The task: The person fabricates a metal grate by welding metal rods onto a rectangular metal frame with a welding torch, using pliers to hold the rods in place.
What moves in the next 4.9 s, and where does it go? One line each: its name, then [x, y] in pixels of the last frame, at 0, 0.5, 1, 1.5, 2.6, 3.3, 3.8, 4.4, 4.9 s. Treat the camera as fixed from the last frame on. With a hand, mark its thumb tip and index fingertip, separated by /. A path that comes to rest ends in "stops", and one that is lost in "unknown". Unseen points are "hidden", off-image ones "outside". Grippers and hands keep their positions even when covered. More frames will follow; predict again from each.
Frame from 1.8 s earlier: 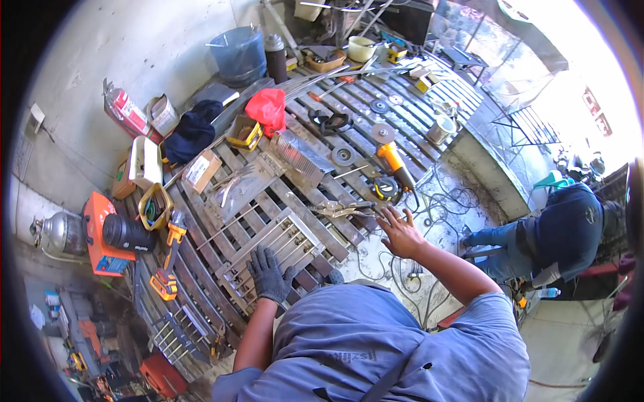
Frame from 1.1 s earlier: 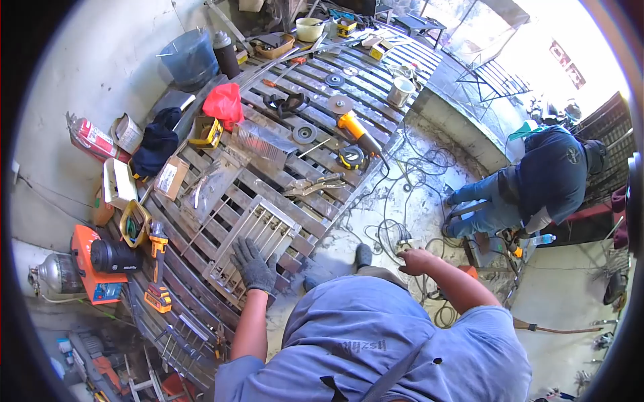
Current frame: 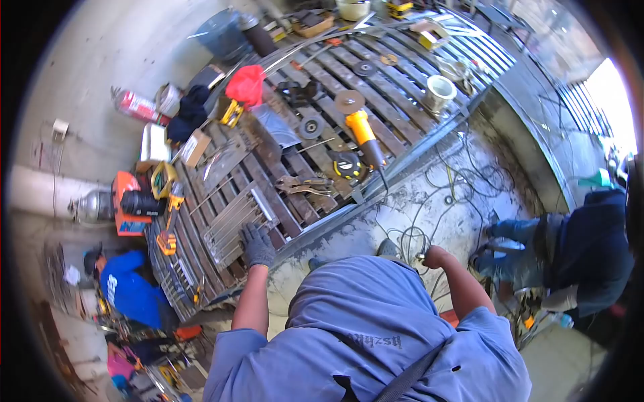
long thin steel rod: [209, 198] [209, 198] [209, 198] [209, 198] [209, 198] [208, 197] [205, 214] [254, 243] [286, 262]
short thin steel rod: [316, 145] [316, 145] [311, 152] [252, 248] [271, 282] [207, 172] hidden hidden hidden
left hand: [268, 237]/[251, 222] [270, 279]/[256, 264] [227, 267]/[222, 257] [240, 244]/[242, 235] [257, 272]/[261, 269] [221, 188]/[218, 185] [226, 216]/[228, 212] [248, 246]/[252, 239] [244, 212]/[238, 195]
right hand: [422, 264]/[428, 262] [323, 153]/[316, 143] [317, 154]/[320, 150] [265, 252]/[269, 252] [280, 297]/[282, 297] [274, 281]/[286, 276] [258, 272]/[266, 259] [278, 268]/[279, 266] [302, 288]/[302, 288]

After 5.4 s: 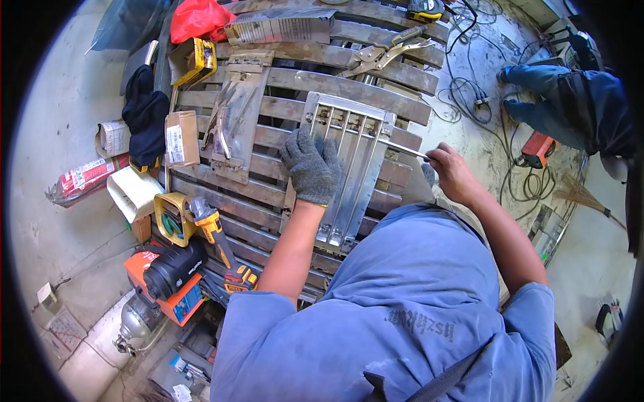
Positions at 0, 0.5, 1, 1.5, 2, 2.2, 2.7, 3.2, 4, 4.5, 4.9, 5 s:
long thin steel rod: [388, 144] [375, 140] [361, 134] [345, 128] stops
left hand: [332, 141]/[305, 124] [338, 147]/[322, 133] [348, 150]/[339, 139] [346, 150]/[339, 141] [304, 127]/[285, 121] [304, 127]/[283, 120] [306, 125]/[283, 114] [319, 128]/[285, 116] unknown
right hand: [432, 162]/[427, 158] [419, 161]/[421, 154] [412, 159]/[415, 156] [397, 150]/[397, 143] [397, 148]/[395, 139] [394, 148]/[395, 139] [394, 146]/[393, 137] [393, 146]/[394, 137] stops

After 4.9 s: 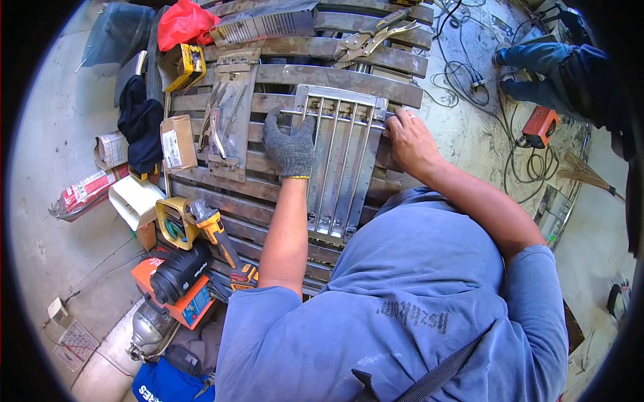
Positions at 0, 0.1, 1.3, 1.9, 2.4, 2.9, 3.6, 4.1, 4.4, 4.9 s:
long thin steel rod: [334, 117] [334, 117] [334, 118] [336, 118] [344, 118] [427, 132] [400, 118] [352, 106] [338, 104] [342, 105]
left hand: [309, 119]/[277, 109] [309, 119]/[278, 109] [308, 121]/[280, 110] [309, 122]/[281, 110] [308, 120]/[279, 110] [307, 118]/[279, 109] [306, 118]/[281, 109] [308, 118]/[285, 105] [303, 106]/[286, 89] [302, 106]/[302, 89]
right hand: [392, 133]/[391, 125] [392, 133]/[391, 125] [386, 131]/[389, 126] [387, 131]/[389, 126] [404, 135]/[401, 127] [480, 151]/[476, 144] [447, 138]/[443, 131] [405, 126]/[401, 118] [392, 121]/[390, 113] [395, 120]/[395, 112]

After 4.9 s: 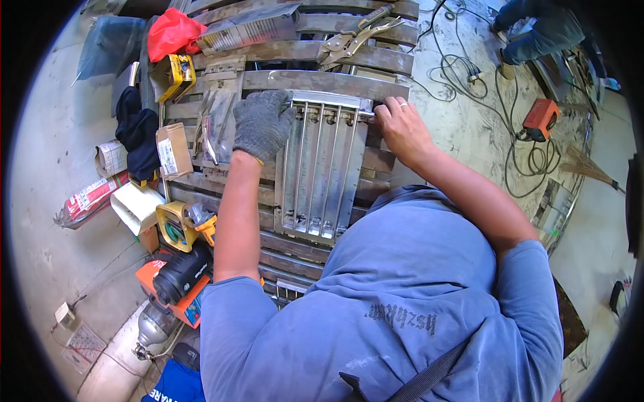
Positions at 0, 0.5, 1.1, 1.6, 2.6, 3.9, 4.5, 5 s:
steel grate with parallel bars: [321, 164] [321, 164] [321, 164] [321, 164] hidden [284, 175] [235, 207] [340, 116]
long thin steel rod: [326, 109] [326, 108] [326, 108] [326, 108] [401, 116] [363, 174] outside hidden
left hand: [286, 112]/[286, 95] [280, 107]/[286, 96] [279, 105]/[283, 96] [278, 107]/[281, 95] [342, 148]/[295, 128] [306, 161]/[258, 141] [55, 202]/[90, 92] outside
right hand: [381, 120]/[380, 112] [382, 124]/[374, 109] [380, 121]/[375, 109] [380, 120]/[375, 110] [444, 120]/[452, 132] [379, 158]/[358, 146] outside unknown

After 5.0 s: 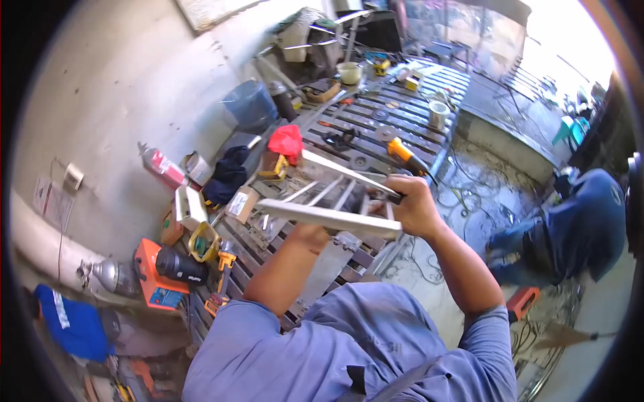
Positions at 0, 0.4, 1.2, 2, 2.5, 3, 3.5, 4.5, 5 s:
steel grate with parallel bars: [332, 196] [309, 236] [198, 360] [122, 339] [116, 356] [108, 350] [133, 361] [189, 371] [186, 378]
long thin steel rod: [354, 175] [359, 165] [221, 282] hidden hidden hidden [89, 341] [212, 280] [215, 267]
left hand: [332, 175]/[359, 174] [286, 254]/[334, 245] [158, 328]/[177, 299] [193, 359]/[140, 304] [122, 342]/[105, 306] [105, 325]/[95, 308] [101, 303]/[114, 312] [158, 346]/[188, 341] [144, 333]/[168, 327]
right hand: [372, 208]/[372, 186] [345, 219]/[351, 220] [306, 353]/[292, 320] unknown

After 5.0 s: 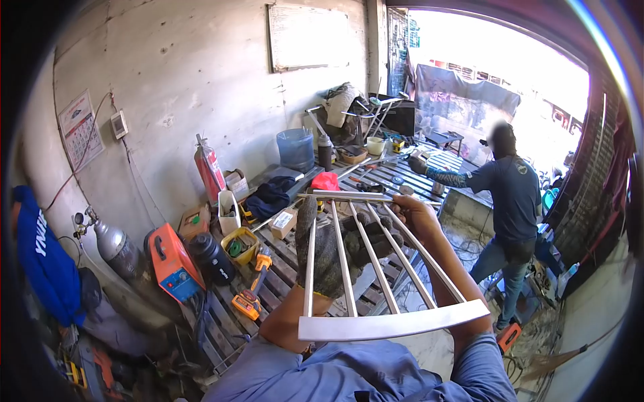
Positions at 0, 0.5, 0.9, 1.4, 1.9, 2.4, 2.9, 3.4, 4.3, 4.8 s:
steel grate with parallel bars: [370, 251] [375, 249] [363, 249] [358, 249] [352, 247] [354, 243] [365, 244] [370, 243] [339, 190] [335, 197]
long thin steel rod: [370, 199] [373, 197] [374, 194] [373, 192] [374, 190] [370, 191] [373, 190] [374, 190] [481, 185] [497, 190]
left hand: [311, 224]/[343, 221] [314, 223]/[345, 220] [395, 302]/[414, 296] [411, 316]/[426, 312] [361, 267]/[381, 265] [330, 228]/[353, 227] [328, 218]/[350, 218] [326, 206]/[346, 207] [367, 231]/[356, 181] [349, 234]/[341, 190]
right hand: [395, 194]/[396, 201] [397, 194]/[395, 200] [399, 190]/[398, 198] [399, 187]/[398, 195] [397, 185]/[397, 193] [396, 186]/[396, 194] [397, 187]/[398, 194] [399, 187]/[400, 194] [507, 205]/[503, 211] [529, 210]/[522, 216]

